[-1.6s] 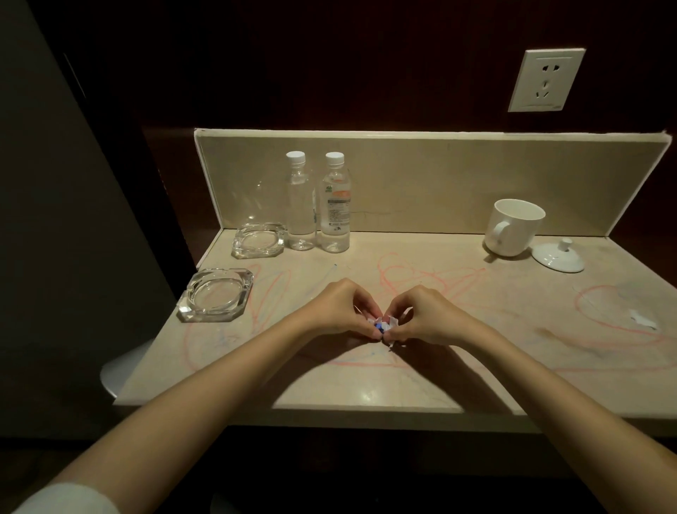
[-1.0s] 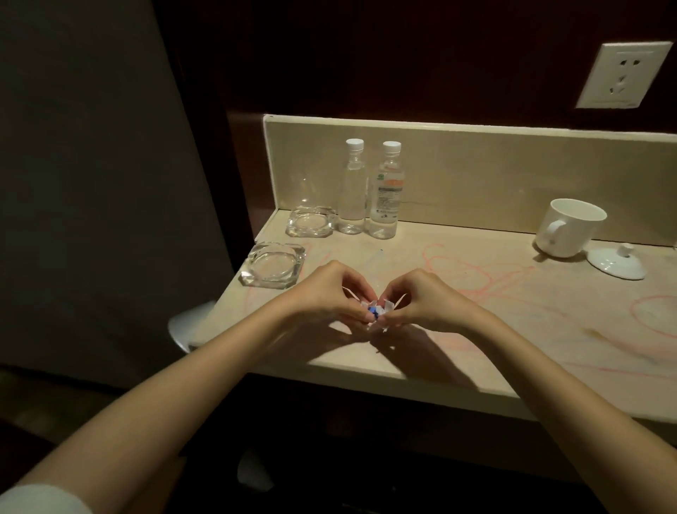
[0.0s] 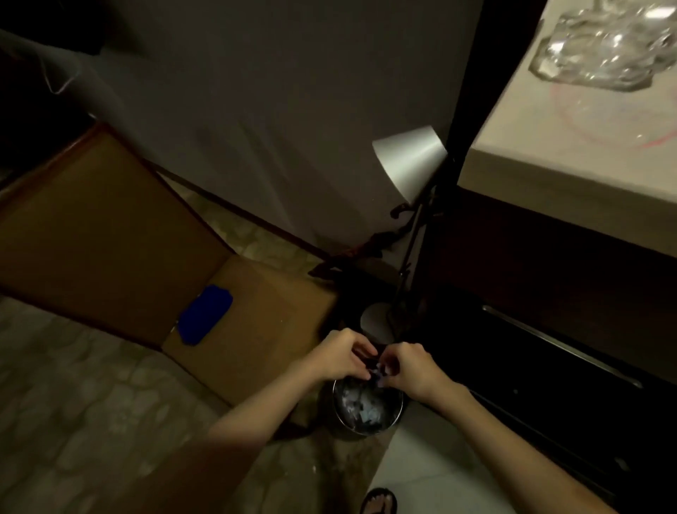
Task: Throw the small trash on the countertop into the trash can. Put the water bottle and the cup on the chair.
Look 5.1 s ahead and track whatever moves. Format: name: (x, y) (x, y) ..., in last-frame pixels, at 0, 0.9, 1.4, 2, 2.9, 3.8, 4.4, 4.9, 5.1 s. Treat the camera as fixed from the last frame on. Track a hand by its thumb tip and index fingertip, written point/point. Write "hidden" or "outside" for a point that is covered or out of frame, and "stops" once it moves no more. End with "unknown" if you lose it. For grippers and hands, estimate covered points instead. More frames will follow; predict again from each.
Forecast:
left hand: (366, 378)/(373, 354) (388, 304)/(401, 279) (638, 235)/(660, 201) outside outside outside outside outside outside
right hand: (380, 379)/(380, 365) (425, 303)/(415, 282) outside outside outside outside outside outside outside

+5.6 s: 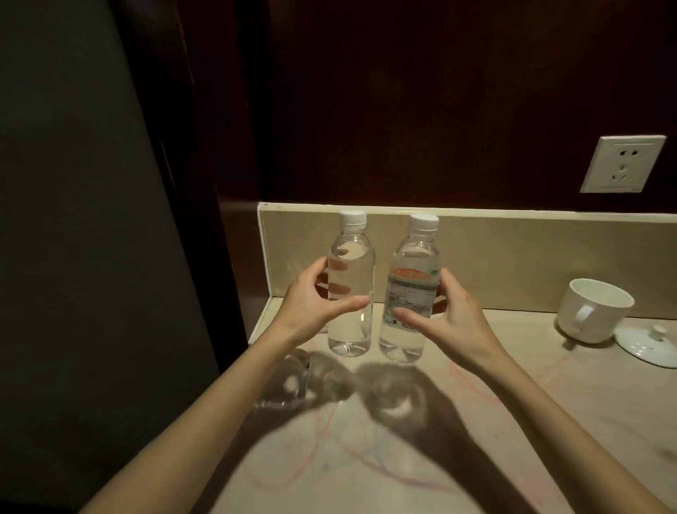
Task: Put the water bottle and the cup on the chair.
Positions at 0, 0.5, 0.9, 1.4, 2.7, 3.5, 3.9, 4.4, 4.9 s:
clear water bottle with white cap: (351, 286) outside outside outside outside outside stops
clear water bottle with white cap: (411, 290) (342, 493) outside outside outside outside stops
left hand: (369, 299)/(350, 268) outside/(249, 461) outside outside outside outside outside outside outside
right hand: (393, 311)/(410, 285) outside/(324, 457) outside outside outside outside outside outside outside

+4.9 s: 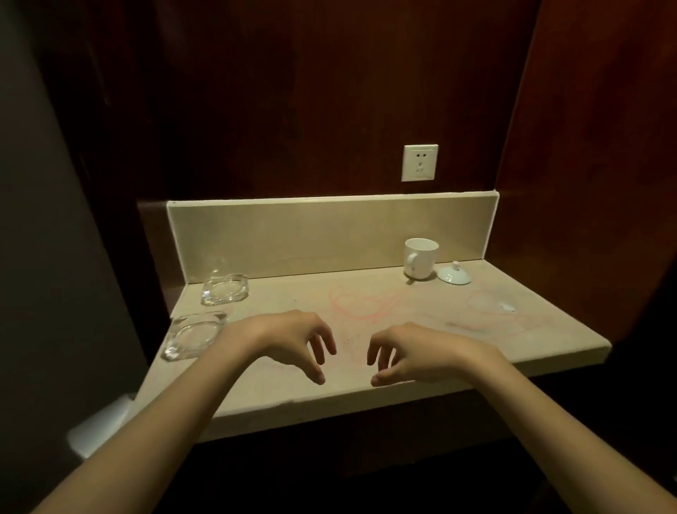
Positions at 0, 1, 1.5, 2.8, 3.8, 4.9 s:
white ceramic mug: (420, 259) (420, 259) (421, 256) (392, 270) (110, 505) outside
white ceramic mug lid: (454, 273) (454, 273) (456, 271) (419, 244) (174, 441) outside
left hand: (331, 376)/(340, 351) (414, 267)/(408, 264) (417, 258)/(411, 259) (377, 272)/(373, 278) outside outside
right hand: (369, 375)/(368, 358) (446, 264)/(445, 261) (455, 266)/(454, 261) (412, 236)/(415, 236) (150, 424)/(162, 414) outside

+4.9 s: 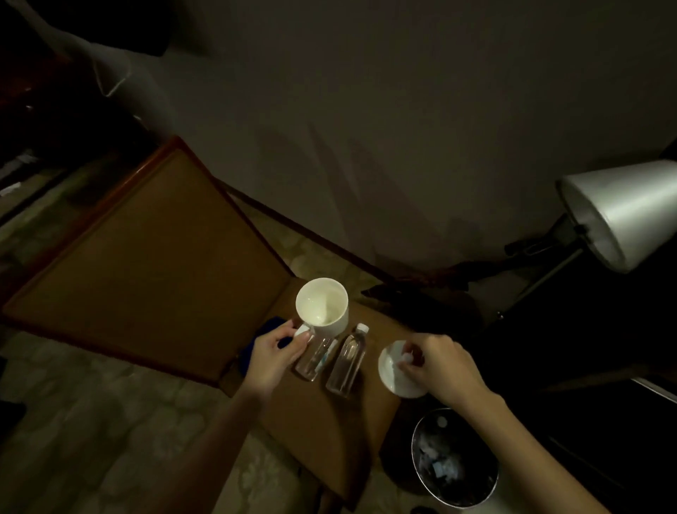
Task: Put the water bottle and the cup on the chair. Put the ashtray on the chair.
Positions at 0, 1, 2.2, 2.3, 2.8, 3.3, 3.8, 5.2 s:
white ceramic mug: (323, 307) (312, 303) (308, 310) stops
white ceramic mug lid: (405, 369) (372, 356) stops
square glass ashtray: outside outside outside outside outside outside outside (641, 264)
left hand: (311, 336)/(310, 335) (304, 320)/(305, 322) (326, 295)/(351, 265) (357, 297)/(384, 263) outside outside outside (596, 240)/(507, 236)
right hand: (397, 358)/(404, 351) (371, 351)/(376, 341) (382, 308)/(392, 287) (416, 315)/(428, 288) outside unknown

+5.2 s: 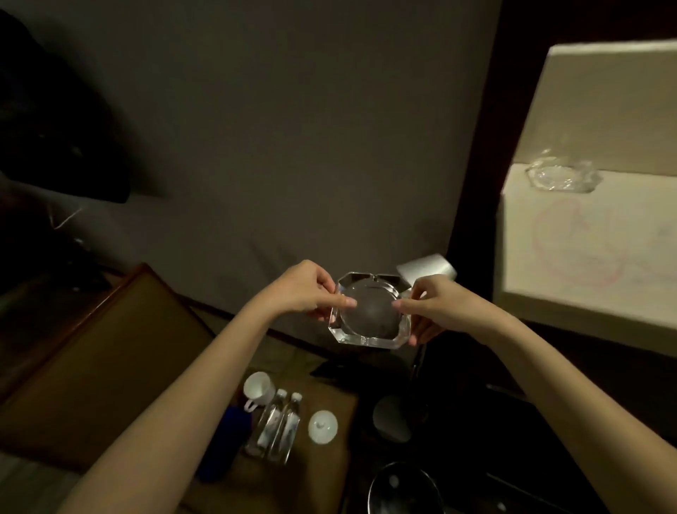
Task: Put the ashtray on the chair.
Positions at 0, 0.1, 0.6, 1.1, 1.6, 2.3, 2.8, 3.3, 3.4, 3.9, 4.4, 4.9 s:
square glass ashtray: (371, 309) (340, 331) (255, 432) (247, 489) stops
square glass ashtray: (563, 175) (563, 175) (563, 175) (563, 175) (563, 175) (563, 175) (563, 175) (563, 175) (563, 175) (563, 175) (556, 180) (584, 177)
left hand: (356, 303)/(334, 306) (319, 330)/(300, 331) (242, 423)/(233, 418) (240, 481)/(232, 477) (237, 477)/(230, 472) (268, 409)/(269, 389) (333, 347)/(338, 320) (498, 249)/(493, 229) (531, 231)/(523, 213) (574, 172)/(549, 172) (539, 171)/(522, 173) (570, 174)/(548, 172)
right hand: (392, 303)/(407, 307) (355, 330)/(370, 333) (268, 426)/(274, 438) (259, 486)/(260, 491) (259, 482)/(263, 485) (285, 404)/(295, 393) (348, 353)/(361, 329) (521, 271)/(518, 251) (553, 249)/(547, 231) (608, 190)/(612, 196) (576, 173)/(589, 189) (604, 175)/(628, 174)

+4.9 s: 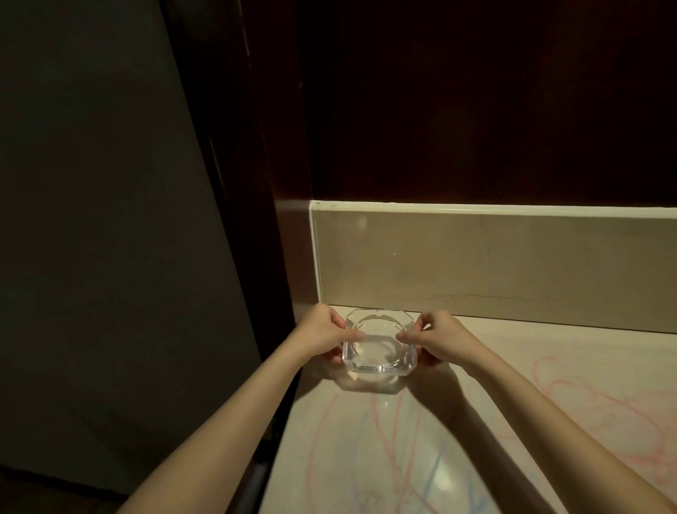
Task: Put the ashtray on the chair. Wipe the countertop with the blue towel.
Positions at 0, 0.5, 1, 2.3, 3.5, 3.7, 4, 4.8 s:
square glass ashtray: (379, 342) outside outside outside outside stops
left hand: (365, 339)/(344, 336) outside/(197, 513) outside outside outside outside outside outside
right hand: (398, 338)/(417, 339) outside outside outside outside outside outside outside

